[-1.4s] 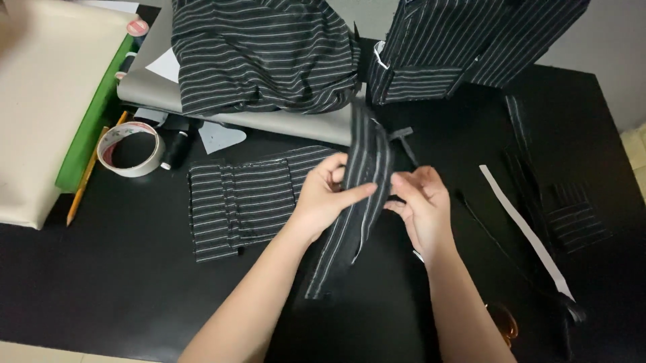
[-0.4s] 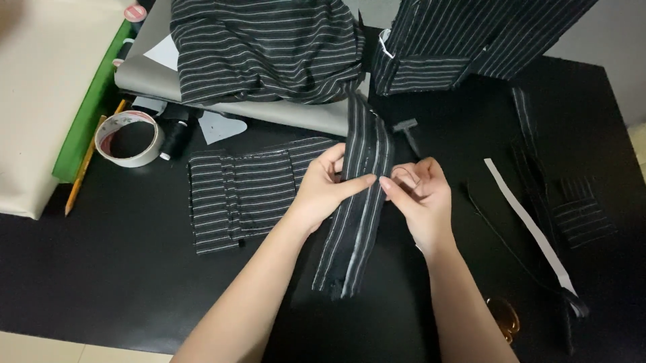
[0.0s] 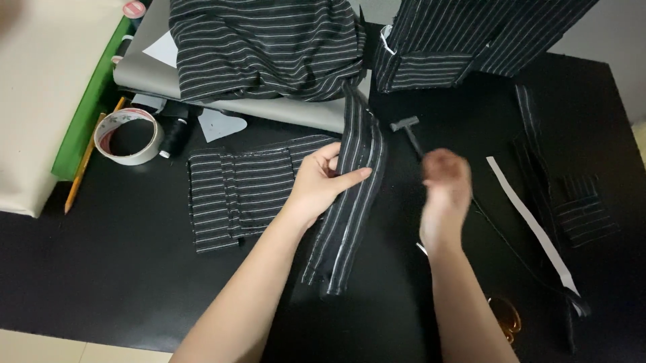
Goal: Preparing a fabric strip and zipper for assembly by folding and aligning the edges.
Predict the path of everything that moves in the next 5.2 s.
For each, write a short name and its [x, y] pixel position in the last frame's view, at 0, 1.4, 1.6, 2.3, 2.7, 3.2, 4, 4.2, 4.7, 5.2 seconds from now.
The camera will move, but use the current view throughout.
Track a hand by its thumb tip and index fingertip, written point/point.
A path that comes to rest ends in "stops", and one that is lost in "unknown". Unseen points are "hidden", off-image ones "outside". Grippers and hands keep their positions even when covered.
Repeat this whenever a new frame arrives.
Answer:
black pinstriped fabric strip with zipper: [355, 184] [360, 173] [364, 172] [374, 177] [378, 171] [386, 180] [387, 182] [385, 182] [374, 169] [380, 172]
left hand: [373, 174]/[366, 150] [369, 173]/[366, 147] [374, 176]/[373, 149] [366, 178]/[389, 164] [369, 179]/[382, 164] [369, 185]/[383, 177] [373, 189]/[385, 181] [372, 190]/[384, 182] [359, 179]/[371, 165] [367, 183]/[379, 168]
right hand: [430, 174]/[446, 164] [397, 178]/[389, 182] [391, 185]/[384, 194] [386, 187]/[380, 189] [383, 181]/[376, 185] [393, 190]/[389, 198] [398, 195]/[391, 202] [395, 195]/[391, 202] [371, 184]/[371, 179] [377, 181]/[374, 180]

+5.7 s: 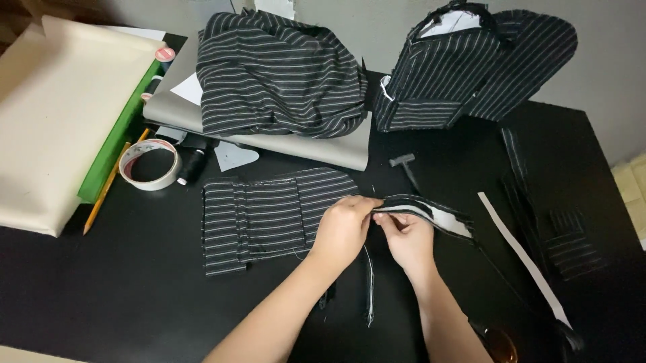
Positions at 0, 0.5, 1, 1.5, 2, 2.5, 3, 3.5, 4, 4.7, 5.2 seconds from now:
black pinstriped fabric strip with zipper: [382, 206] [374, 205] [386, 223] [391, 233] [388, 233] [385, 248] [378, 256] [365, 234] [378, 224] [372, 227] [391, 233]
left hand: [368, 215]/[382, 205] [377, 202]/[376, 193] [394, 219]/[391, 212] [396, 227]/[397, 213] [395, 231]/[399, 209] [384, 238]/[401, 226] [385, 247]/[400, 238] [389, 220]/[389, 224] [399, 205]/[399, 222] [393, 221]/[388, 208] [397, 250]/[407, 225]
right hand: [379, 212]/[377, 212] [401, 202]/[393, 198] [397, 218]/[389, 211] [401, 213]/[388, 210] [399, 212]/[397, 215] [396, 213]/[396, 218] [407, 206]/[405, 212] [421, 194]/[421, 201] [421, 191]/[420, 202] [393, 203]/[421, 208] [397, 205]/[391, 200]

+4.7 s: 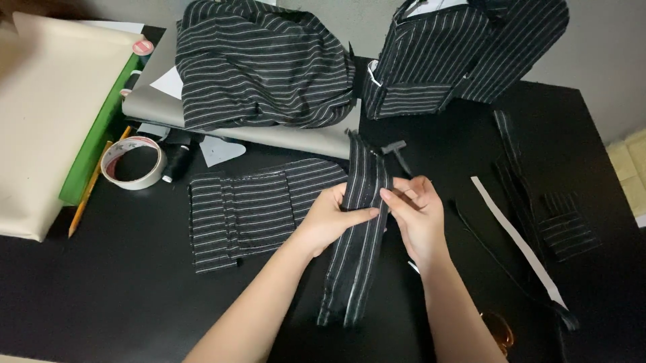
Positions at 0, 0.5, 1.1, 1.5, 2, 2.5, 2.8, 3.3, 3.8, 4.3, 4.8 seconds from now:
black pinstriped fabric strip with zipper: [363, 217] [383, 223] [377, 204] [371, 213] [358, 217] [357, 208] [356, 208] [351, 206] [354, 209] [362, 206] [360, 200]
left hand: [384, 210]/[379, 198] [388, 239]/[398, 214] [368, 193]/[375, 197] [376, 215]/[372, 196] [371, 207]/[364, 189] [360, 186]/[358, 174] [361, 184]/[359, 173] [366, 186]/[358, 171] [367, 193]/[363, 180] [369, 199]/[368, 185] [364, 195]/[365, 178]
right hand: [384, 192]/[413, 196] [388, 194]/[382, 189] [409, 176]/[416, 176] [406, 180]/[437, 196] [386, 185]/[404, 194] [368, 201]/[385, 195] [364, 202]/[382, 192] [358, 210]/[375, 199] [464, 175]/[438, 192] [426, 181]/[424, 175] [380, 200]/[375, 198]

